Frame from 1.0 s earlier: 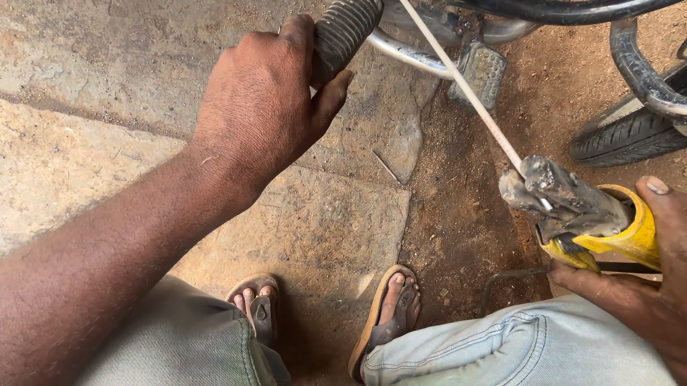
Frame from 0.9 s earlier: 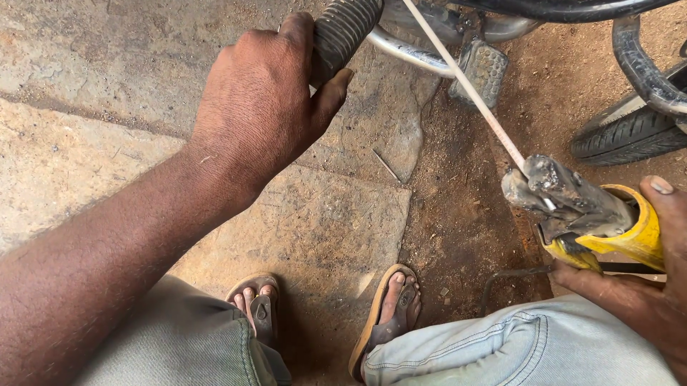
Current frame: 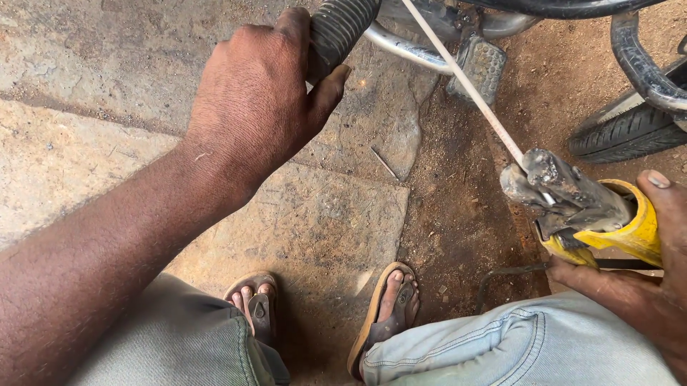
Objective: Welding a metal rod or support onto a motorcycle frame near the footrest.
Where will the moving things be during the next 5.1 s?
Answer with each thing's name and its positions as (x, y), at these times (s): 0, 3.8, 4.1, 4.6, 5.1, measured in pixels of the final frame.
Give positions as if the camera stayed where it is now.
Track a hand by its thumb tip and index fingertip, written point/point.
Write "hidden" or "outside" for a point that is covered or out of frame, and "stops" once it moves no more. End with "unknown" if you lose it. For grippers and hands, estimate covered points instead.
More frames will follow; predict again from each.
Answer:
yellow welding electrode holder with rod: (591, 211) (638, 209) (641, 206) stops
left hand: (338, 71)/(293, 47) (358, 89)/(305, 64) (354, 89)/(299, 64) (352, 87)/(300, 71) (353, 89)/(299, 62)
right hand: (549, 268)/(626, 177) (607, 315)/(583, 291) (598, 301)/(581, 288) (609, 304)/(582, 279) (595, 296)/(574, 275)

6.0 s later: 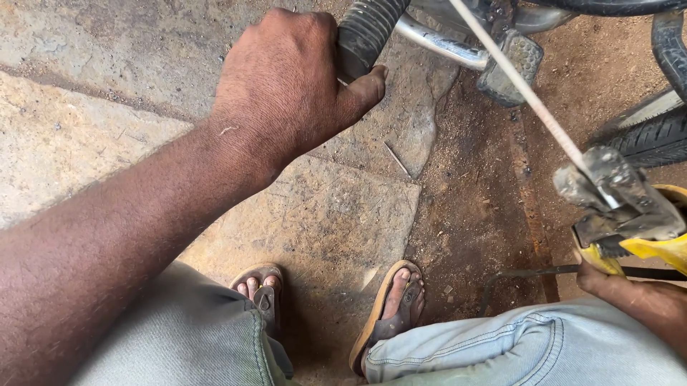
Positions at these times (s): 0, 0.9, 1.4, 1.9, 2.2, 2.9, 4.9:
yellow welding electrode holder with rod: (629, 218) (638, 197) (621, 219) (636, 201) (638, 200) (640, 197) (632, 199)
left hand: (375, 76)/(312, 61) (377, 76)/(331, 8) (379, 78)/(319, 33) (377, 79)/(316, 32) (377, 79)/(313, 52) (378, 76)/(316, 52) (378, 82)/(328, 18)

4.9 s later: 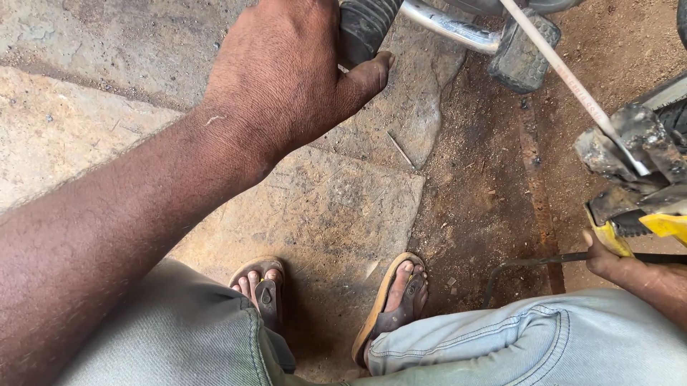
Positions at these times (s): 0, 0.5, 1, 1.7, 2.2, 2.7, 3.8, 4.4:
yellow welding electrode holder with rod: (655, 190) (642, 207) (654, 183) (652, 205) (649, 188) (644, 187) (652, 178) (640, 201)
left hand: (381, 68)/(328, 0) (385, 67)/(318, 36) (384, 68)/(323, 15) (385, 67)/(322, 38) (385, 68)/(323, 35) (385, 68)/(321, 46) (386, 68)/(321, 54) (382, 72)/(322, 54)
right hand: (604, 283)/(583, 266) (611, 290)/(581, 259) (603, 284)/(580, 256) (598, 288)/(574, 258) (594, 282)/(590, 256) (601, 285)/(577, 253) (608, 278)/(579, 247) (595, 277)/(579, 280)

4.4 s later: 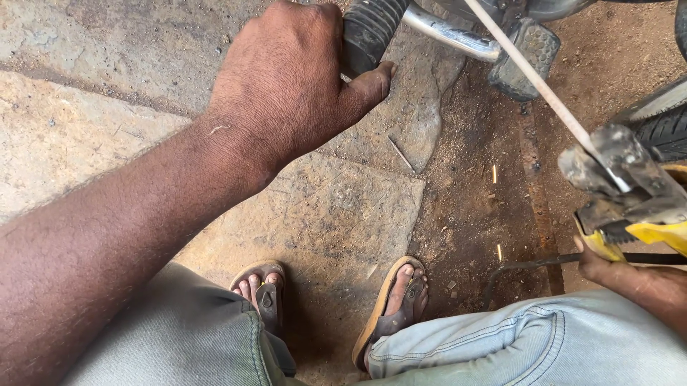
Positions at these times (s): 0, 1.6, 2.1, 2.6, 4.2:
yellow welding electrode holder with rod: (641, 203) (656, 179) (658, 179) (661, 193) (656, 186)
right hand: (595, 279)/(579, 281) (597, 279)/(578, 251) (648, 262)/(595, 251) (594, 277)/(580, 275) (607, 288)/(576, 257)

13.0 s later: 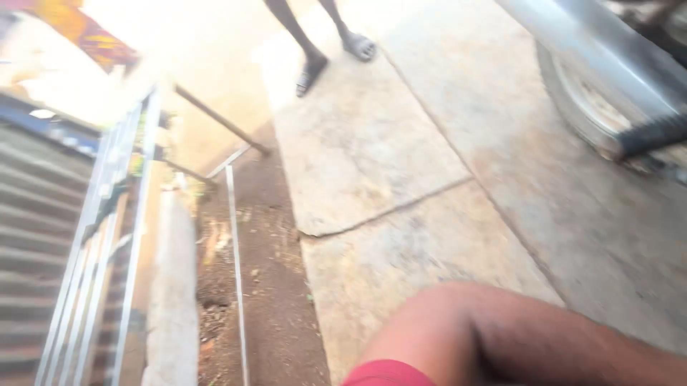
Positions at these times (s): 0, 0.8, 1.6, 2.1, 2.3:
left hand: (681, 348)/(670, 335) outside outside/(672, 334) stops

